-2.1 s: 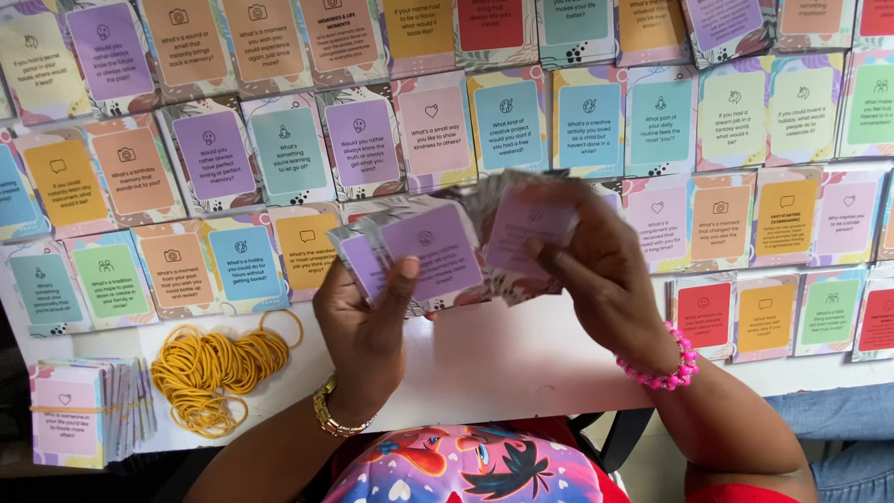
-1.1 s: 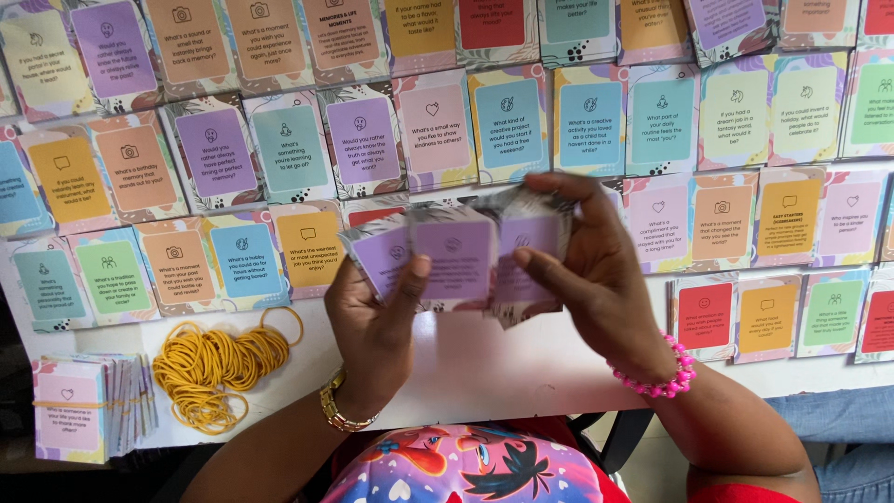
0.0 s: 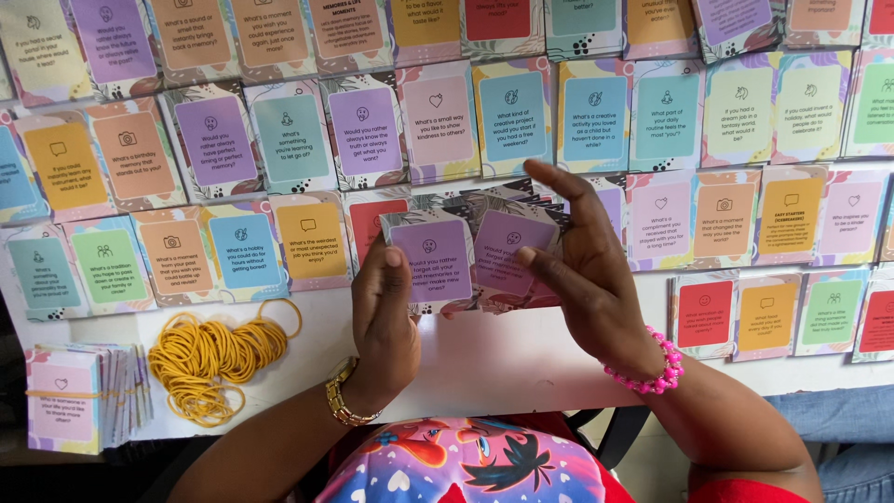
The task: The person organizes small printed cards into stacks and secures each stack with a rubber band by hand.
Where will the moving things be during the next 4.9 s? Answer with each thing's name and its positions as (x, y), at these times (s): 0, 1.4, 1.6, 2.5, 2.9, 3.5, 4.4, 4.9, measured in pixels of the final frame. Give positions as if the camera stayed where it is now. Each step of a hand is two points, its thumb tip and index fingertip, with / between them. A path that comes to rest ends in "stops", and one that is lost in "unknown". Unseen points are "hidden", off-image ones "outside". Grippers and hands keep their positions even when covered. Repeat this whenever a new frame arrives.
stack of purple cards: (464, 257) (492, 395) (488, 409) (443, 412) outside (327, 457) (418, 426) (408, 435)
yellow rubber band: (279, 319) (279, 319) (279, 319) (279, 319) (279, 319) (328, 351) (401, 419) (410, 399)
left hand: (394, 255)/(406, 282) (486, 396)/(484, 350) (484, 405)/(481, 358) (442, 408)/(452, 365) outside (310, 474)/(333, 468) (409, 432)/(415, 425) (394, 445)/(416, 419)
right hand: (524, 248)/(531, 165) (489, 417)/(502, 391) (508, 418)/(485, 404) (480, 411)/(444, 415) (357, 377)/(327, 366) (329, 386)/(321, 387) (383, 459)/(402, 426) (432, 428)/(451, 411)

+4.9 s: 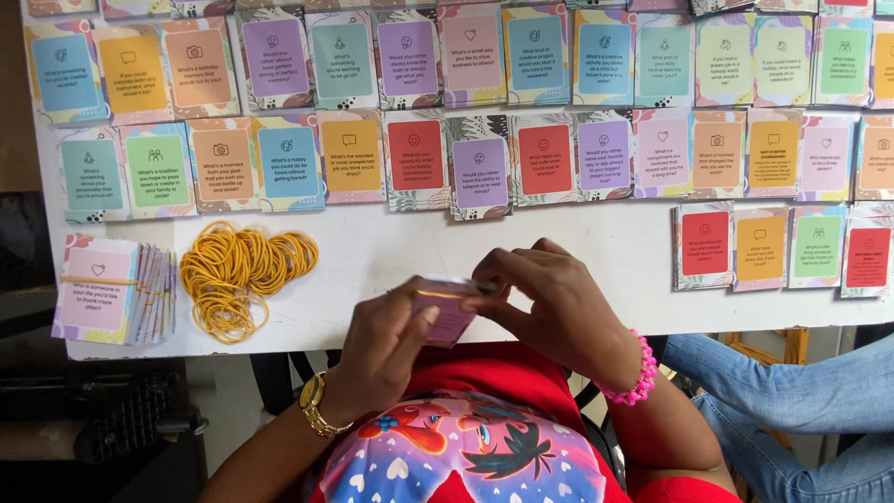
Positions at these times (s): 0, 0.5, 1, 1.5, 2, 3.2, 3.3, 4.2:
stack of purple cards: (444, 310) (439, 281) (461, 271) (438, 279) (433, 281) (436, 285) (444, 287) (448, 283)
yellow rubber band: (441, 293) (432, 277) (449, 277) (440, 271) (444, 273) (450, 275) (455, 277) (457, 274)
left hand: (433, 311)/(450, 301) (419, 280)/(428, 269) (427, 283)/(438, 270) (409, 281)/(422, 266) (409, 284)/(426, 275) (418, 288)/(432, 276) (413, 295)/(432, 280) (409, 294)/(435, 270)
right hand: (466, 304)/(485, 289) (457, 289)/(464, 293) (473, 273)/(469, 275) (468, 277)/(462, 269) (457, 281)/(458, 254) (422, 342)/(465, 223) (431, 361)/(487, 255) (452, 353)/(520, 226)

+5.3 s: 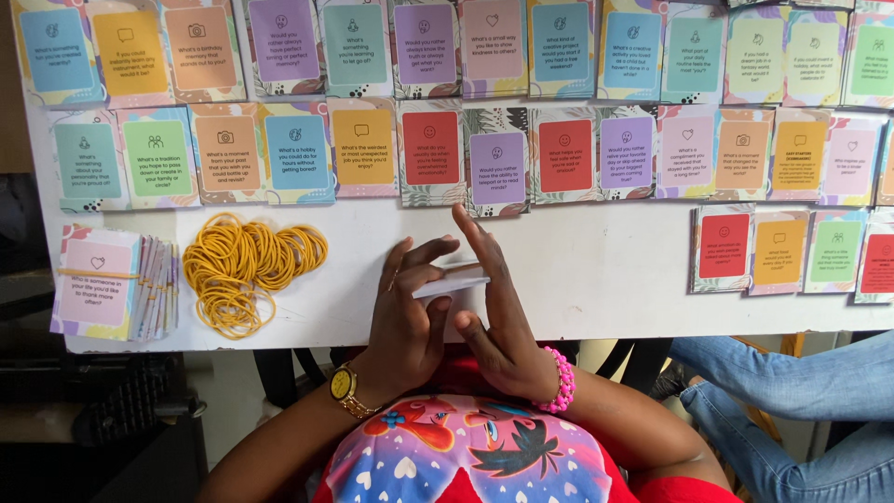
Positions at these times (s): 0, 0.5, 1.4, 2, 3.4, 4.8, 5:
stack of purple cards: (450, 285) (449, 283) (398, 299) (370, 278) (354, 282) stops
yellow rubber band: (458, 272) (462, 275) (401, 299) (373, 282) (350, 283) stops
left hand: (449, 301)/(445, 279) (422, 289)/(447, 280) (381, 273)/(378, 294) (270, 305)/(273, 255) (259, 264)/(252, 268) (207, 264)/(196, 266) (232, 269)/(227, 265)
right hand: (456, 313)/(465, 221) (457, 390)/(464, 327) (409, 334)/(416, 247) (377, 319)/(389, 232) (381, 314)/(385, 248) (320, 303)/(304, 264) (327, 299)/(315, 262)

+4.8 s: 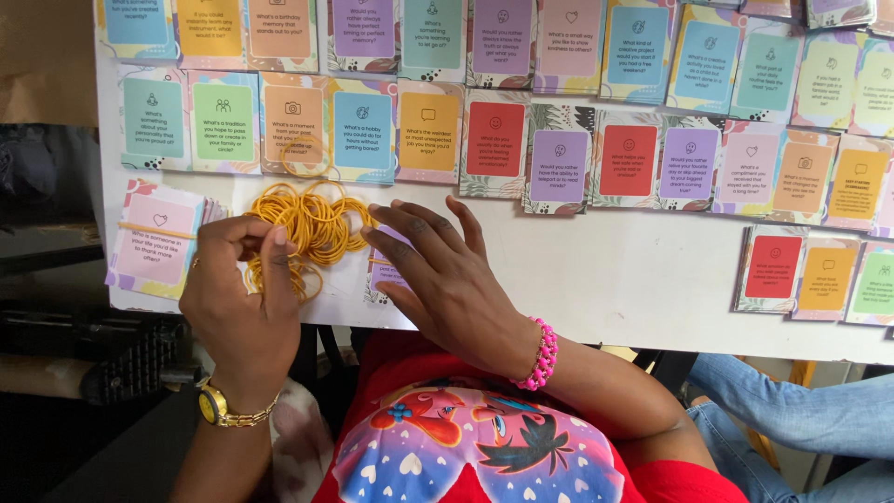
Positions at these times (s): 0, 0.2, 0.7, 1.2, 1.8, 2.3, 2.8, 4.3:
stack of red cards: (771, 270) (771, 270) (771, 270) (771, 270) (771, 270) (771, 270) (771, 270) (719, 295)
yellow rubber band: hidden hidden (431, 282) (487, 280) (485, 307) (597, 320) (676, 300) (767, 382)
left hand: (272, 228)/(260, 229) (294, 236)/(289, 231) (308, 187)/(308, 160) (287, 164)/(279, 174) (461, 327)/(461, 296) (577, 334)/(573, 330) (655, 317)/(639, 320) (724, 314)/(764, 259)
right hand: (377, 279)/(365, 238) (387, 275)/(378, 237) (436, 303)/(428, 300) (484, 295)/(488, 293) (482, 326)/(480, 320) (600, 331)/(592, 338) (686, 313)/(693, 311) (707, 336)/(764, 300)

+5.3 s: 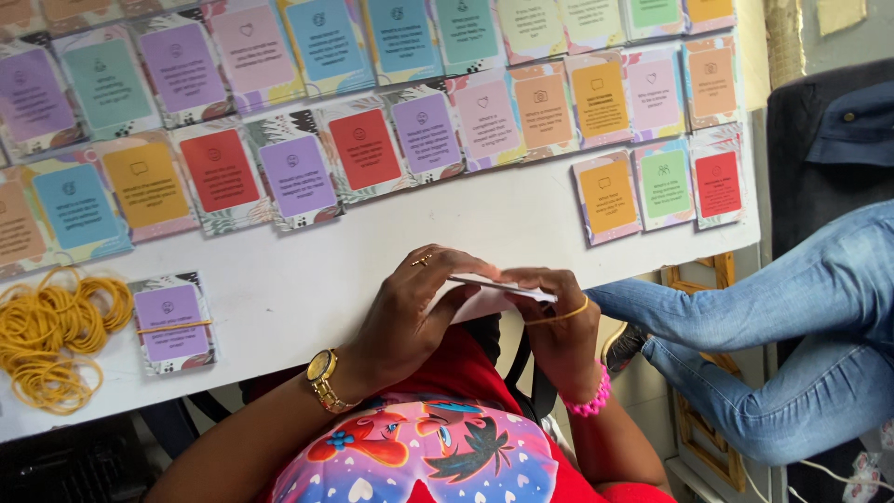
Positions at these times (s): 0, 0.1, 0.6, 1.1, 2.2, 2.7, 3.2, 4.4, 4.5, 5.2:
stack of red cards: (500, 289) (487, 274) (446, 280) (451, 286) (452, 288) (351, 181) (358, 174) (306, 180) (302, 183) (341, 179)
yellow rubber band: (562, 314) (550, 300) (516, 314) (525, 352) (536, 315) (430, 163) (420, 141) (456, 101) (458, 100) (420, 141)
left hand: (478, 290)/(492, 272) (458, 277)/(473, 266) (445, 277)/(451, 272) (427, 273)/(457, 267) (453, 288)/(451, 290) (312, 193)/(324, 198) (300, 186)/(314, 187) (267, 183)/(272, 172) (266, 181)/(273, 176) (289, 189)/(289, 192)
right hand: (504, 293)/(522, 285) (491, 279)/(503, 268) (461, 282)/(458, 268) (479, 331)/(482, 285) (463, 288)/(463, 280) (359, 185)/(374, 145) (366, 169)/(375, 155) (401, 107)/(434, 101) (404, 106)/(436, 59) (378, 156)/(374, 142)

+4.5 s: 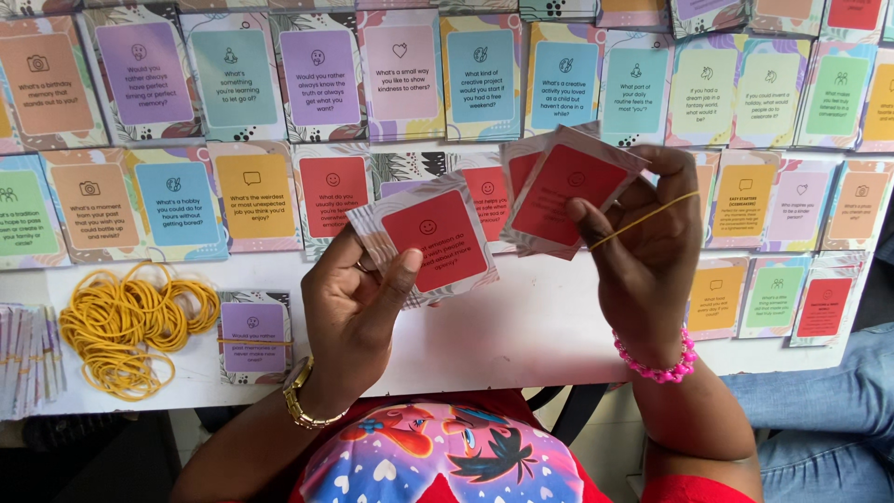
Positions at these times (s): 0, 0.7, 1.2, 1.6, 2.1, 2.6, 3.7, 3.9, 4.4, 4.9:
stack of red cards: (430, 242) (470, 244) (477, 251) (425, 239) (477, 254) (447, 248) (402, 252) (447, 258) (390, 255) (453, 266)
yellow rubber band: (643, 219) (577, 240) (572, 246) (649, 215) (563, 251) (569, 241) (608, 228) (564, 249) (601, 236) (541, 264)
left hand: (412, 256)/(410, 238) (432, 268)/(425, 261) (441, 274)/(432, 265) (398, 261)/(381, 259) (442, 280)/(422, 277) (402, 277)/(388, 271) (370, 263)/(340, 236) (404, 262)/(390, 247) (346, 263)/(327, 231) (403, 271)/(399, 218)
right hand: (575, 203)/(629, 165) (525, 242)/(522, 222) (513, 254)/(531, 254) (585, 205)/(636, 120) (508, 267)/(522, 255) (528, 242)/(539, 256) (552, 222)/(580, 143) (511, 270)/(523, 173) (540, 231)/(578, 153) (477, 282)/(499, 198)

